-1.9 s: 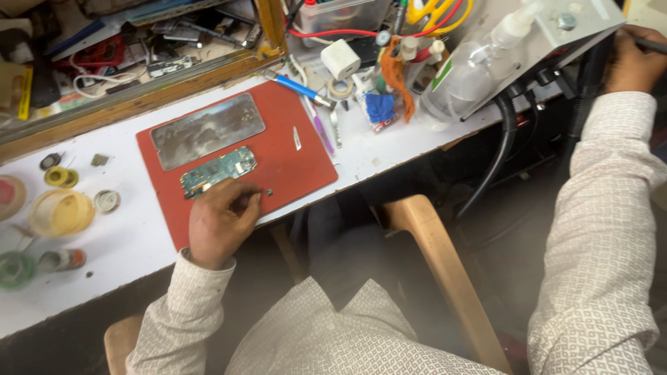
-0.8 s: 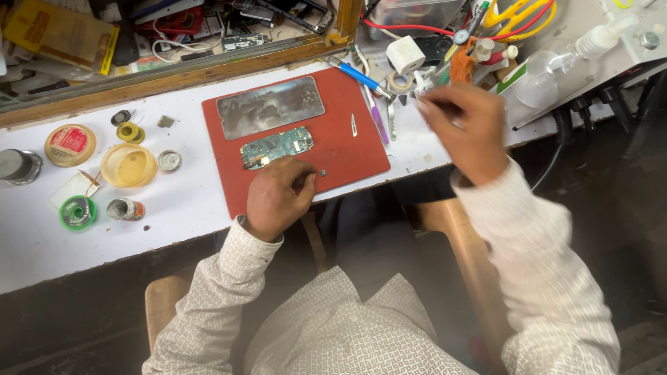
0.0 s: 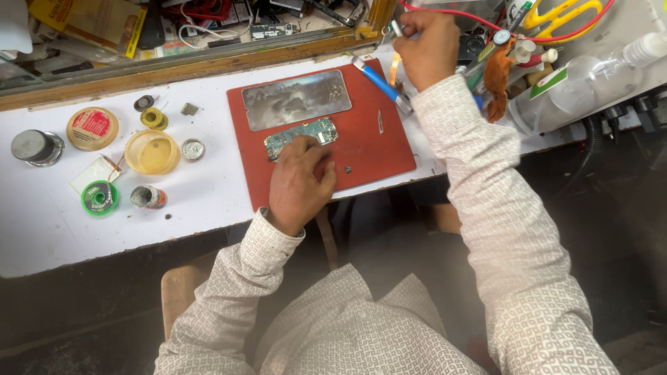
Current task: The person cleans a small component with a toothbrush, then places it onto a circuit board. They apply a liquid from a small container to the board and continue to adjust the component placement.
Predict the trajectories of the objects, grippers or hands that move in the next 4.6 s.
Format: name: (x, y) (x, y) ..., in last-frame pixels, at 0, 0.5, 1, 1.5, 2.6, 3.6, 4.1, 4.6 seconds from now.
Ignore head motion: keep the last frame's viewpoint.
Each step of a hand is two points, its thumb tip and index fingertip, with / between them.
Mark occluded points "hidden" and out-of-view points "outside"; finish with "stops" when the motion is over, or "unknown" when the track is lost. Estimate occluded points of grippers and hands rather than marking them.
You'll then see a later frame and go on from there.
white and purple toothbrush: hidden hidden hidden (430, 136) (472, 199) (361, 221) (347, 219) (348, 223)
small metal component: (347, 169) (347, 169) (347, 169) (347, 169) (347, 169) (339, 180) hidden hidden
blue-handled metal tool: (380, 83) (368, 115) (368, 115) (360, 106) (391, 87) stops
orange cloth rag: (497, 78) (494, 89) (489, 106) (479, 138) (457, 140) stops
left hand: (331, 164)/(329, 150) (331, 175)/(332, 167) (331, 177)/(331, 167) (327, 179)/(328, 169) (327, 174)/(327, 165) (318, 202)/(326, 185) (317, 206)/(327, 191) (317, 210)/(326, 196)

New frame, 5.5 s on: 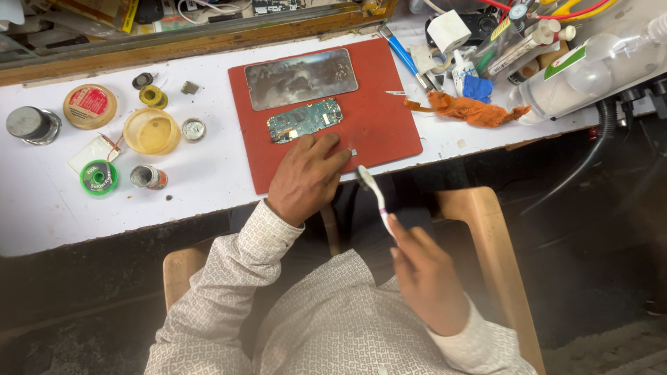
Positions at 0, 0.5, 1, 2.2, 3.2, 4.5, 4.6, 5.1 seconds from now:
white and purple toothbrush: (384, 213) (458, 203) (573, 178) hidden (399, 269) (375, 182) stops
left hand: (335, 167)/(345, 152) (334, 163)/(345, 145) (339, 162)/(352, 140) (344, 156)/(358, 134) (335, 167)/(347, 145) (334, 165)/(346, 149) (334, 165)/(345, 152) (333, 171)/(342, 158)
right hand: (396, 250)/(394, 215) (444, 227)/(449, 196) (579, 169)/(583, 139) outside (389, 286)/(385, 247) (385, 208)/(376, 178) (386, 209)/(376, 176) (380, 211)/(371, 178)

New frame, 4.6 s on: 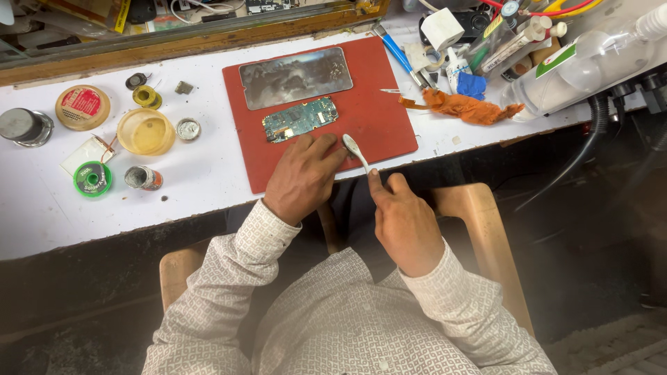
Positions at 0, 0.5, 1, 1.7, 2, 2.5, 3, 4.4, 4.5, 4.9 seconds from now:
white and purple toothbrush: (371, 176) (368, 178) (373, 182) (380, 194) (375, 184) (370, 180) (378, 190) (438, 190) (428, 187) (389, 176)
left hand: (332, 161)/(343, 149) (330, 167)/(340, 155) (331, 165)/(343, 150) (333, 165)/(343, 151) (333, 162)/(343, 149) (329, 167)/(340, 154) (333, 165)/(342, 150) (367, 160)/(375, 147) (364, 165)/(377, 147) (354, 164)/(367, 145)
right hand: (384, 205)/(373, 172) (378, 207)/(369, 174) (384, 211)/(375, 177) (392, 223)/(382, 189) (386, 213)/(377, 180) (381, 208)/(372, 175) (393, 220)/(383, 189) (442, 215)/(440, 186) (433, 213)/(433, 185) (397, 206)/(391, 174)

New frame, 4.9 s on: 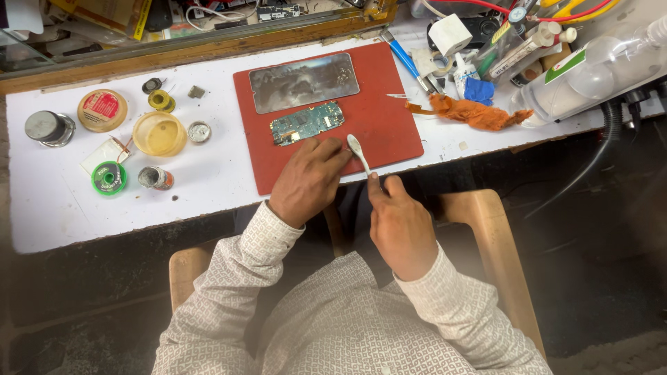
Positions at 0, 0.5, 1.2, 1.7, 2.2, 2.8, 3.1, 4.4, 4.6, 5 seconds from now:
white and purple toothbrush: (371, 178) (366, 176) (373, 180) (368, 176) (399, 190) (448, 61) (442, 59) (432, 86) stops
left hand: (337, 166)/(349, 149) (331, 166)/(343, 149) (329, 168)/(344, 145) (329, 171)/(343, 152) (334, 164)/(336, 153) (363, 144)/(356, 143) (364, 154)/(360, 150) (283, 124)/(296, 138) (283, 128)/(299, 145) (295, 127)/(314, 124)
right hand: (378, 207)/(373, 177) (372, 203)/(365, 175) (385, 209)/(375, 180) (377, 205)/(367, 171) (406, 216)/(402, 186) (446, 61)/(446, 43) (443, 53)/(451, 32) (320, 231)/(330, 178) (322, 196)/(352, 148) (345, 226)/(341, 211)

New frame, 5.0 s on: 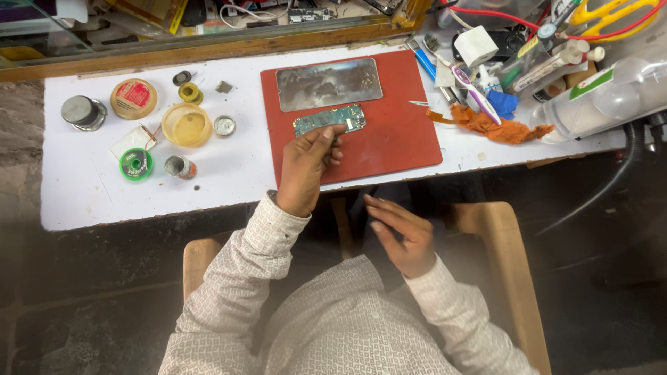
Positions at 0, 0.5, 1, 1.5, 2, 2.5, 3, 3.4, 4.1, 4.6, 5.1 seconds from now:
left hand: (334, 124)/(350, 123) (348, 139)/(352, 135) (346, 147)/(352, 139) (336, 134)/(347, 148) (343, 146)/(351, 137) (348, 146)/(352, 151) (345, 144)/(352, 149) (319, 126)/(350, 139) (342, 144)/(356, 135) (343, 148)/(356, 145) (343, 148)/(355, 141)
right hand: (371, 221)/(368, 206) (376, 217)/(397, 186) (372, 206)/(400, 161) stops

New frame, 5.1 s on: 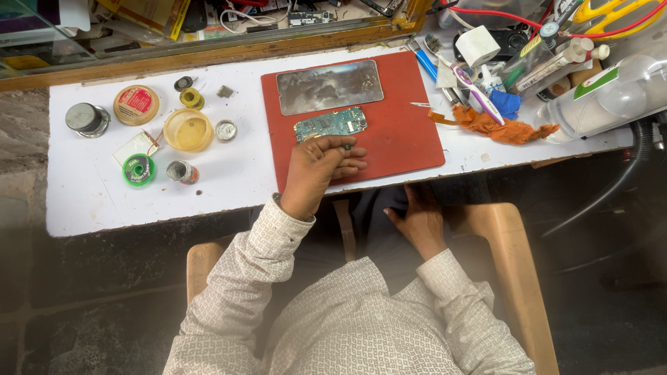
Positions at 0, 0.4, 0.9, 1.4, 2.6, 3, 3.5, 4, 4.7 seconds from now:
small metal component: (347, 147) (344, 147) (342, 150) (345, 153) (355, 135) hidden hidden hidden hidden
green circuit board: (330, 125) (330, 125) (330, 125) (330, 125) (330, 125) (325, 119) (324, 124) (338, 131) (347, 131)
left hand: (346, 143)/(358, 136) (341, 144)/(355, 137) (339, 150)/(346, 119) (344, 149)/(344, 112) (343, 143)/(345, 112) (315, 138)/(293, 103) (307, 139)/(292, 108) (322, 144)/(324, 107) (332, 141)/(335, 102)
right hand: (372, 199)/(401, 158) (372, 222)/(369, 214) (348, 148)/(342, 134) (347, 146)/(343, 117) (354, 132)/(353, 128) (379, 120)/(378, 115) (363, 129)/(365, 118) (367, 130)/(365, 122) (383, 119)/(383, 111)

